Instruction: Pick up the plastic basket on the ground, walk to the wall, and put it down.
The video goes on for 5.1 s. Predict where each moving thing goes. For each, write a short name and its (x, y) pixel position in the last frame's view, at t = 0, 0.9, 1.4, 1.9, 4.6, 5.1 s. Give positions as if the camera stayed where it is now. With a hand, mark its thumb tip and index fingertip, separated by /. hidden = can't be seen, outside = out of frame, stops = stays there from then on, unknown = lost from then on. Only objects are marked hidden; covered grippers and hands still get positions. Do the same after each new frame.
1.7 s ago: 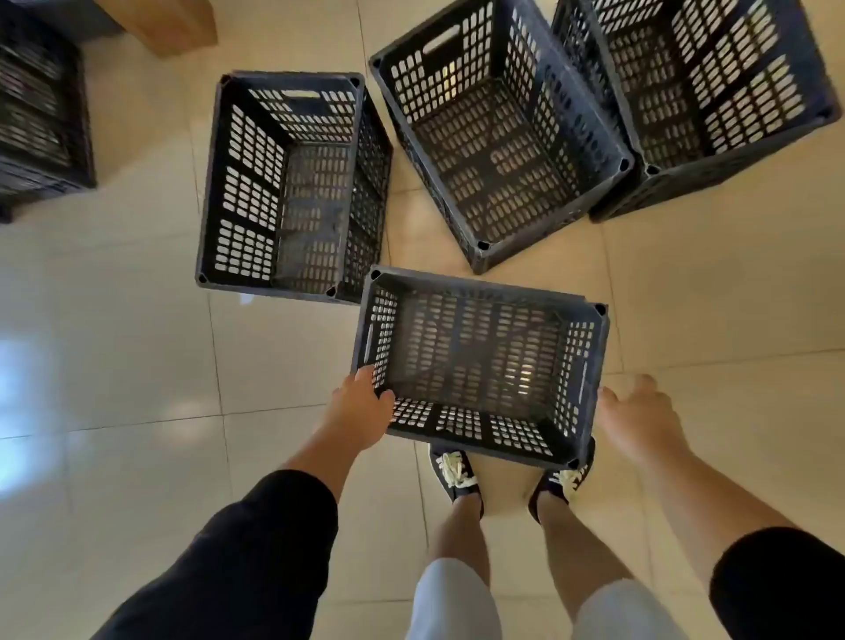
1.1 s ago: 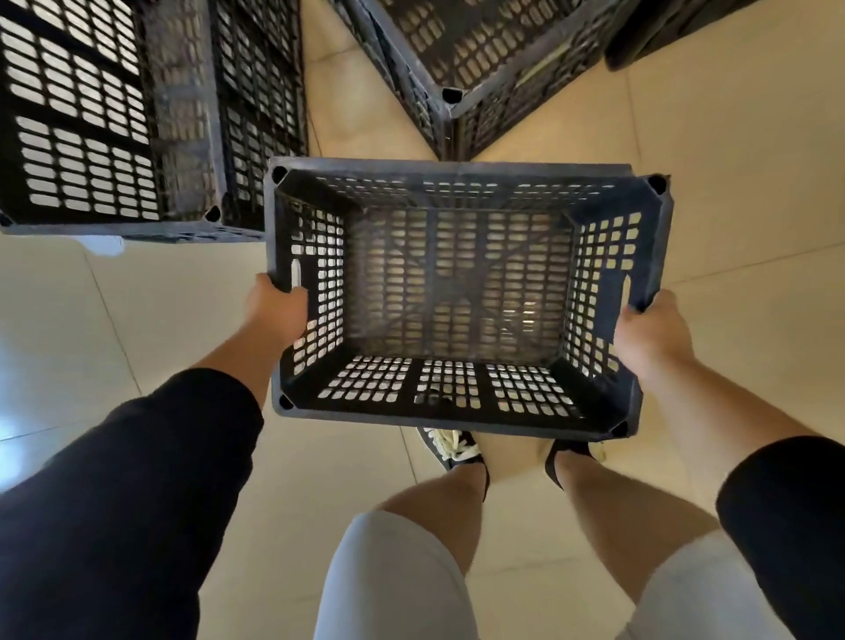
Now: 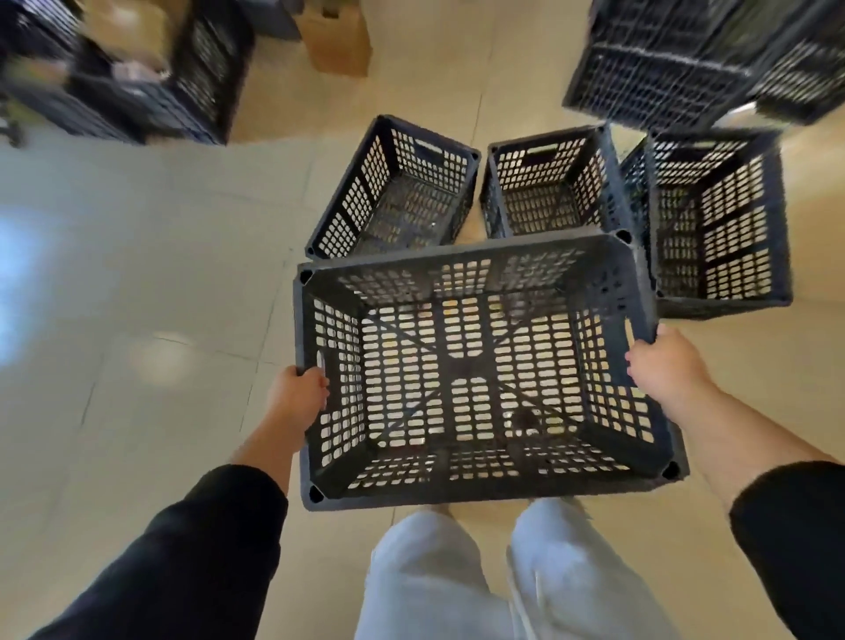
black plastic basket: (478, 369) outside outside outside outside outside
left hand: (316, 371)/(319, 376) outside outside outside outside outside
right hand: (637, 343)/(633, 344) (388, 570)/(389, 557) outside outside outside outside

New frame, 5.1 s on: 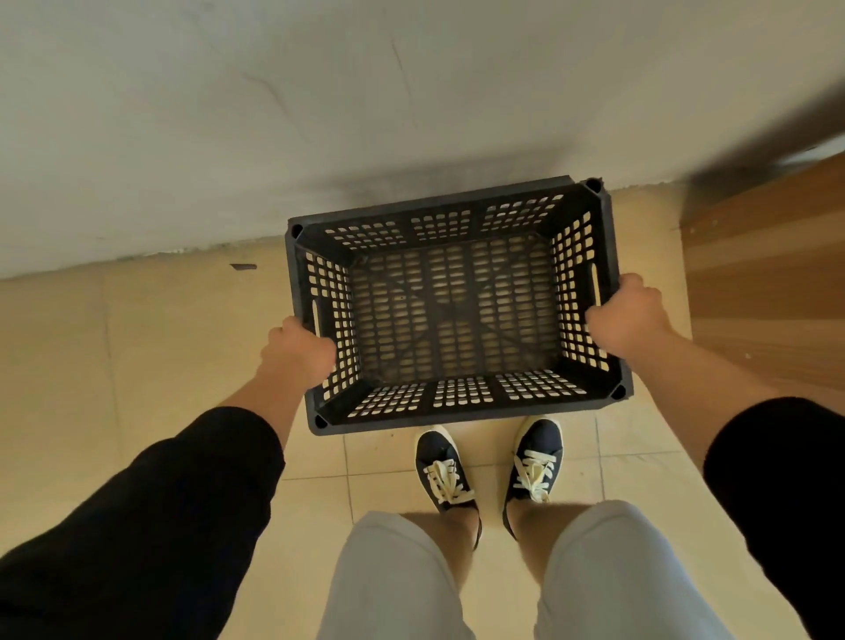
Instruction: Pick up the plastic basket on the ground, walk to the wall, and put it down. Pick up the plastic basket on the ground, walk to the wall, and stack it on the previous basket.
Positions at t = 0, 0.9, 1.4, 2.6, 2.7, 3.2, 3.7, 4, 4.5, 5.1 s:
black plastic basket: (458, 309) (465, 268) stops

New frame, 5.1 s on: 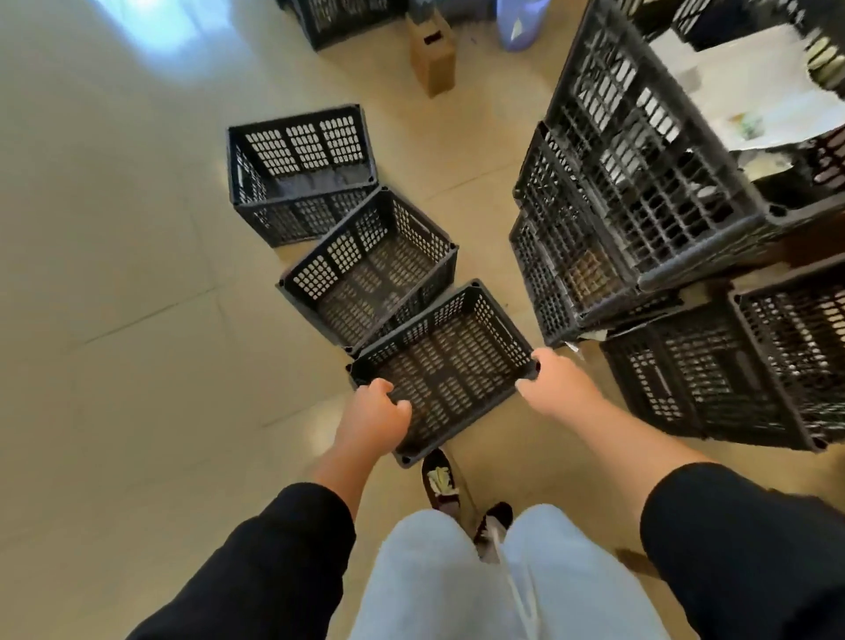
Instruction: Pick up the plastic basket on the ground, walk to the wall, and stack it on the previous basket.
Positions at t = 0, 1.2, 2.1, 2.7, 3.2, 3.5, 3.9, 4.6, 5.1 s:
black plastic basket: (442, 369) (444, 369) (444, 383) (385, 375) (247, 435) (156, 528) outside outside outside
left hand: (403, 399)/(391, 387) (380, 409)/(369, 413) (349, 428)/(355, 431) (219, 505)/(240, 511) outside outside outside outside outside
right hand: (518, 377)/(534, 354) (506, 330)/(516, 319) (514, 316)/(511, 315) (461, 266)/(466, 269) (237, 281)/(237, 285) (58, 381)/(78, 381) outside outside outside

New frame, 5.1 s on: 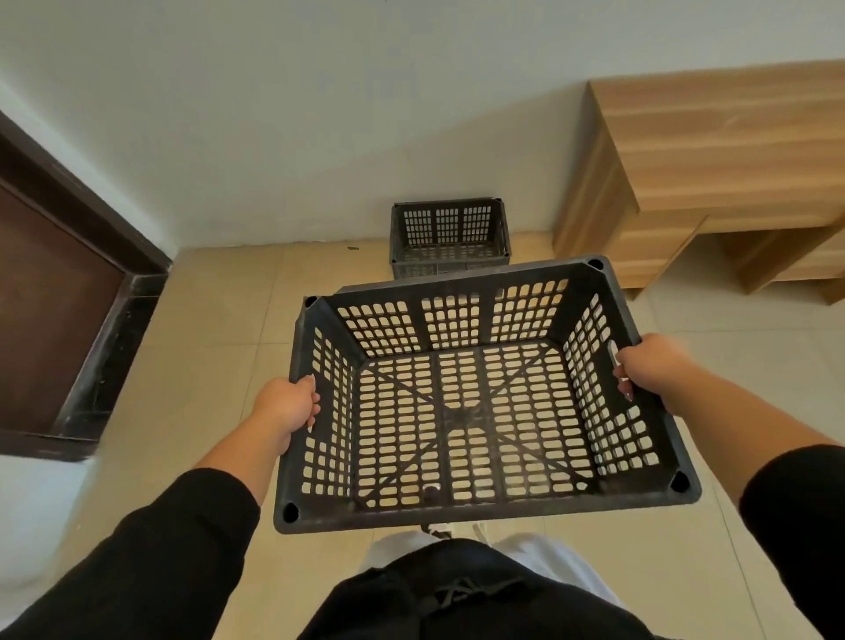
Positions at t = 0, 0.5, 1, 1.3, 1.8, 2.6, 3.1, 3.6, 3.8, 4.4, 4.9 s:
black plastic basket: (473, 400) (479, 250) (460, 179) (449, 149) (456, 151) (453, 183) (448, 186) (449, 181) (450, 180) (452, 166) (452, 166)
left hand: (307, 382)/(315, 398) (350, 230)/(353, 246) (352, 172)/(354, 185) (352, 143)/(355, 157) (375, 150)/(375, 160) (384, 182)/(383, 191) (380, 188)/(378, 196) (381, 182)/(379, 190) (383, 184)/(373, 185) (444, 130)/(444, 129) (472, 117)/(480, 118)
right hand: (623, 366)/(622, 367) (593, 233)/(595, 235) (550, 161)/(555, 162) (530, 135)/(535, 138) (522, 133)/(526, 144) (516, 174)/(521, 178) (510, 179)/(513, 179) (511, 174)/(515, 175) (508, 173)/(520, 176) (496, 137)/(506, 141) (502, 137)/(522, 144)

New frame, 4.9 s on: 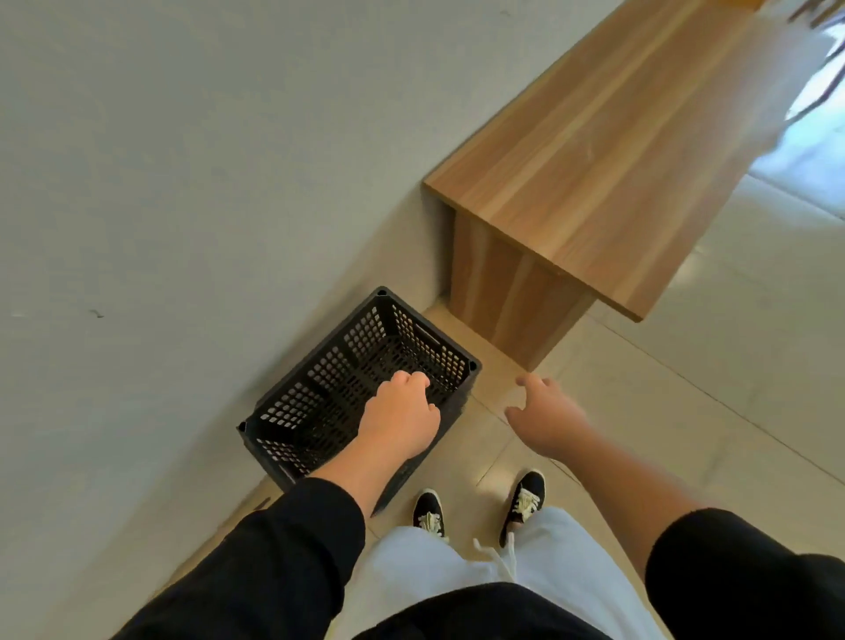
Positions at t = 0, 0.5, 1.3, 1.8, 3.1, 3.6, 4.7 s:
left hand: (433, 399)/(426, 376) (756, 500)/(740, 461) outside outside unknown
right hand: (509, 404)/(521, 378) outside outside outside unknown

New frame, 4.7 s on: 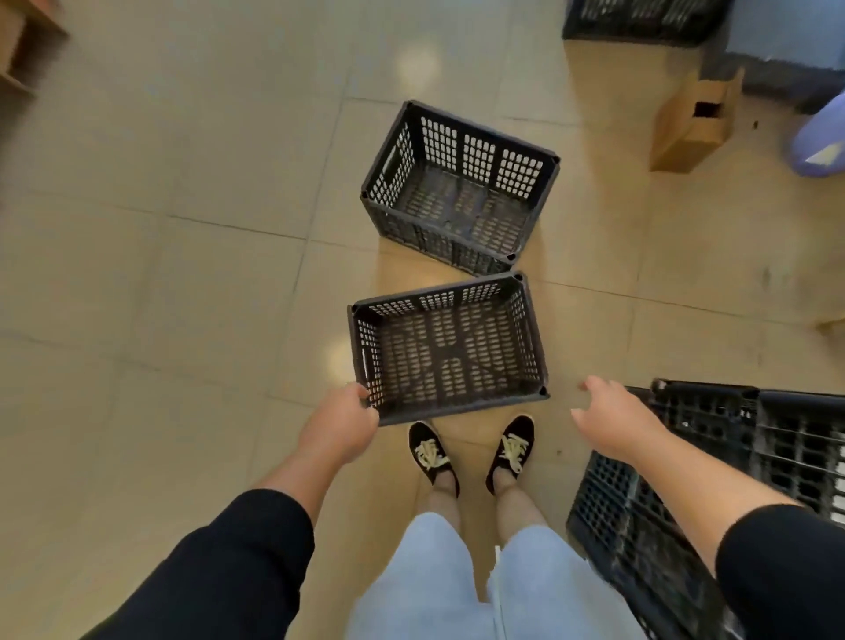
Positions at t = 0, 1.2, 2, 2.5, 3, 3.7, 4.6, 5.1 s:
black plastic basket: (449, 348) (451, 345) (412, 395) (236, 427) (15, 466) outside outside outside
left hand: (370, 405)/(366, 390) (360, 347)/(359, 355) (262, 421)/(279, 435) (10, 592)/(45, 594) outside outside outside outside
right hand: (573, 407)/(584, 382) (525, 325)/(531, 325) (503, 321)/(511, 324) (292, 288)/(316, 271) outside outside outside outside

